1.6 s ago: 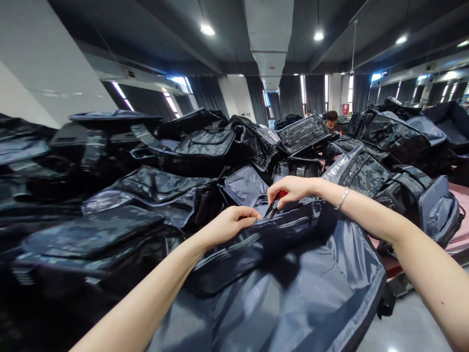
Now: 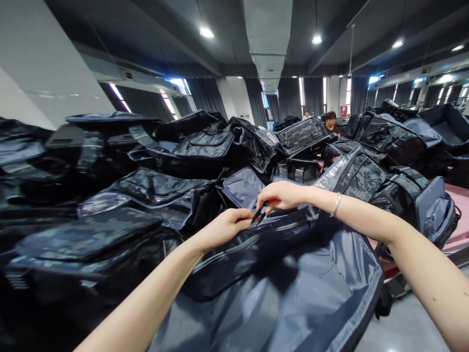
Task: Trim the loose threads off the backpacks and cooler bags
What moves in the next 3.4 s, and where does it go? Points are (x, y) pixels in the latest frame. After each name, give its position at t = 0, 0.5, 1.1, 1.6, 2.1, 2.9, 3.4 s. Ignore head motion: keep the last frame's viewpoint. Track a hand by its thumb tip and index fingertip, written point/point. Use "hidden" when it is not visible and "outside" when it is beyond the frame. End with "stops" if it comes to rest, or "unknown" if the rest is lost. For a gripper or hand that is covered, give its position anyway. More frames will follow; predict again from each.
camouflage backpack with gray lining: (275, 279) (273, 278) (274, 278) (272, 279) (269, 278) (263, 282) (264, 281)
red-handled thread snips: (264, 208) (271, 203) (278, 210) (279, 211) (308, 217) (285, 238) (288, 232)
left hand: (259, 223)/(259, 227) (252, 220)/(256, 224) (264, 225)/(262, 228) (263, 227)/(262, 230) (256, 232)/(254, 226) (251, 245)/(260, 240) (259, 234)/(261, 230)
right hand: (266, 212)/(260, 211) (274, 206)/(269, 205) (282, 209)/(278, 206) (281, 211)/(278, 207) (294, 219)/(291, 217) (278, 242)/(278, 232) (284, 237)/(285, 229)

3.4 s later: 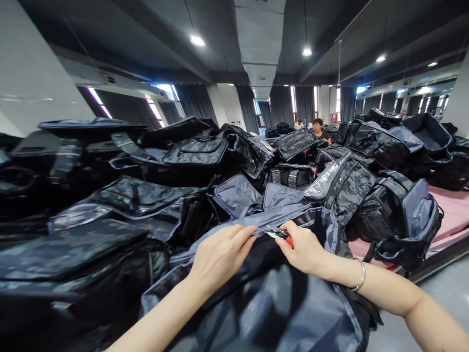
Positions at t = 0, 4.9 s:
red-handled thread snips: (284, 237) (345, 275)
left hand: (255, 239)/(256, 235) outside/(205, 333)
right hand: (280, 241)/(280, 234) (338, 270)/(335, 266)

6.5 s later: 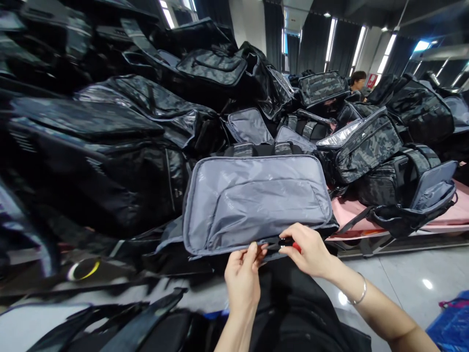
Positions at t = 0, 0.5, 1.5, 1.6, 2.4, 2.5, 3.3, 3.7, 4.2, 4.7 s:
red-handled thread snips: (286, 243) (280, 238) (297, 229) (308, 222) (303, 230) (303, 230) (293, 230) (305, 229) (295, 247) (290, 249)
left hand: (257, 243)/(253, 249) (256, 244)/(253, 250) (256, 242)/(255, 248) (261, 242)/(260, 246) (276, 234)/(273, 238) (276, 234)/(273, 238) (275, 234)/(274, 237) (267, 234)/(270, 240) (268, 237)/(274, 244) (269, 239)/(274, 247)
right hand: (283, 246)/(282, 239) (276, 241)/(276, 237) (292, 229)/(290, 226) (305, 223)/(303, 219) (301, 233)/(300, 232) (300, 232)/(300, 231) (296, 230)/(296, 231) (302, 232)/(300, 230) (293, 250)/(293, 243) (289, 250)/(290, 245)

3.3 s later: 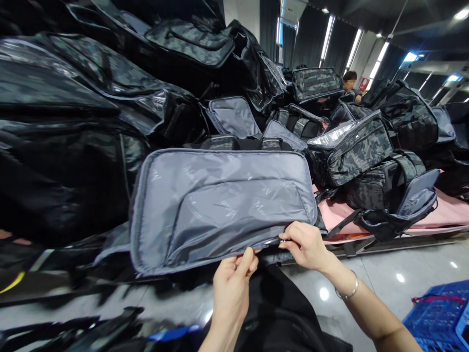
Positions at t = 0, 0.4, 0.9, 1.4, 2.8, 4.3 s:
red-handled thread snips: (278, 242) (291, 240) (278, 261) (273, 264) (269, 259) (264, 259)
left hand: (256, 248)/(255, 250) (245, 248)/(250, 254) (247, 251)/(253, 258) (248, 254)/(254, 261) (249, 254)/(254, 256) (248, 254)/(250, 258)
right hand: (281, 243)/(281, 242) (288, 245)/(286, 242) (277, 265)/(277, 257) (272, 266)/(273, 259) (271, 266)/(266, 264) (267, 265)/(263, 267)

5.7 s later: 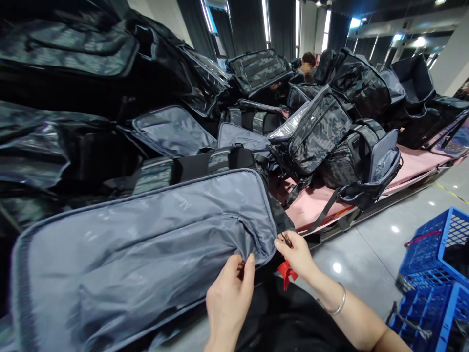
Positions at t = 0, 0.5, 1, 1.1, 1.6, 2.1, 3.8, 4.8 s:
camouflage backpack with gray lining: (158, 252) (153, 257) (157, 257) (160, 257) (166, 254) (182, 247) (194, 298) (219, 273)
red-handled thread snips: (287, 247) (268, 253) (287, 248) (293, 248) (297, 257) (284, 261) (302, 257) (306, 206)
left hand: (251, 259)/(244, 272) (252, 262)/(248, 267) (256, 255)/(262, 240) (258, 254)/(263, 244) (271, 250)/(270, 251) (261, 247)/(260, 253) outside outside/(91, 348)
right hand: (276, 241)/(279, 246) (269, 251)/(262, 251) (277, 243)/(276, 247) (282, 243)/(282, 247) (290, 255)/(291, 250) (281, 267)/(279, 258) (294, 260)/(292, 260) (295, 210)/(297, 212)

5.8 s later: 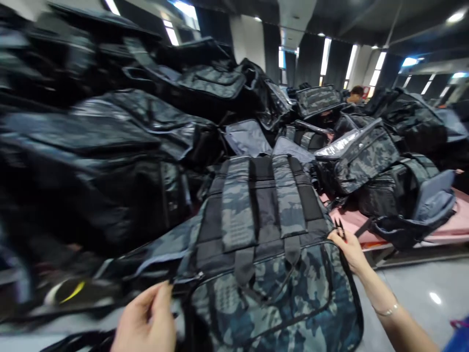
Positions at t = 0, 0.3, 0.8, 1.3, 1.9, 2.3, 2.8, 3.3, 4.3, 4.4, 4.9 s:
camouflage backpack with gray lining: (267, 249) (271, 255) (273, 245) (271, 246) (273, 248) (274, 248) (265, 233) (272, 228) (254, 229) (254, 231) (255, 234)
red-handled thread snips: (341, 233) (340, 235) (249, 278) (263, 264) (262, 275) (264, 277) (344, 232) (347, 247) (346, 270) (341, 272) (337, 268)
left hand: (166, 291)/(164, 281) (188, 284)/(200, 270) (196, 277)/(202, 279) unknown
right hand: (329, 234)/(329, 241) (333, 235)/(330, 238) (255, 268)/(241, 255) (260, 262)/(254, 264) (254, 281)/(256, 276) (255, 283)/(257, 280) (340, 230)/(337, 225) (337, 231)/(341, 239) (335, 262)/(335, 257) (330, 262)/(332, 251) (326, 259)/(329, 254)

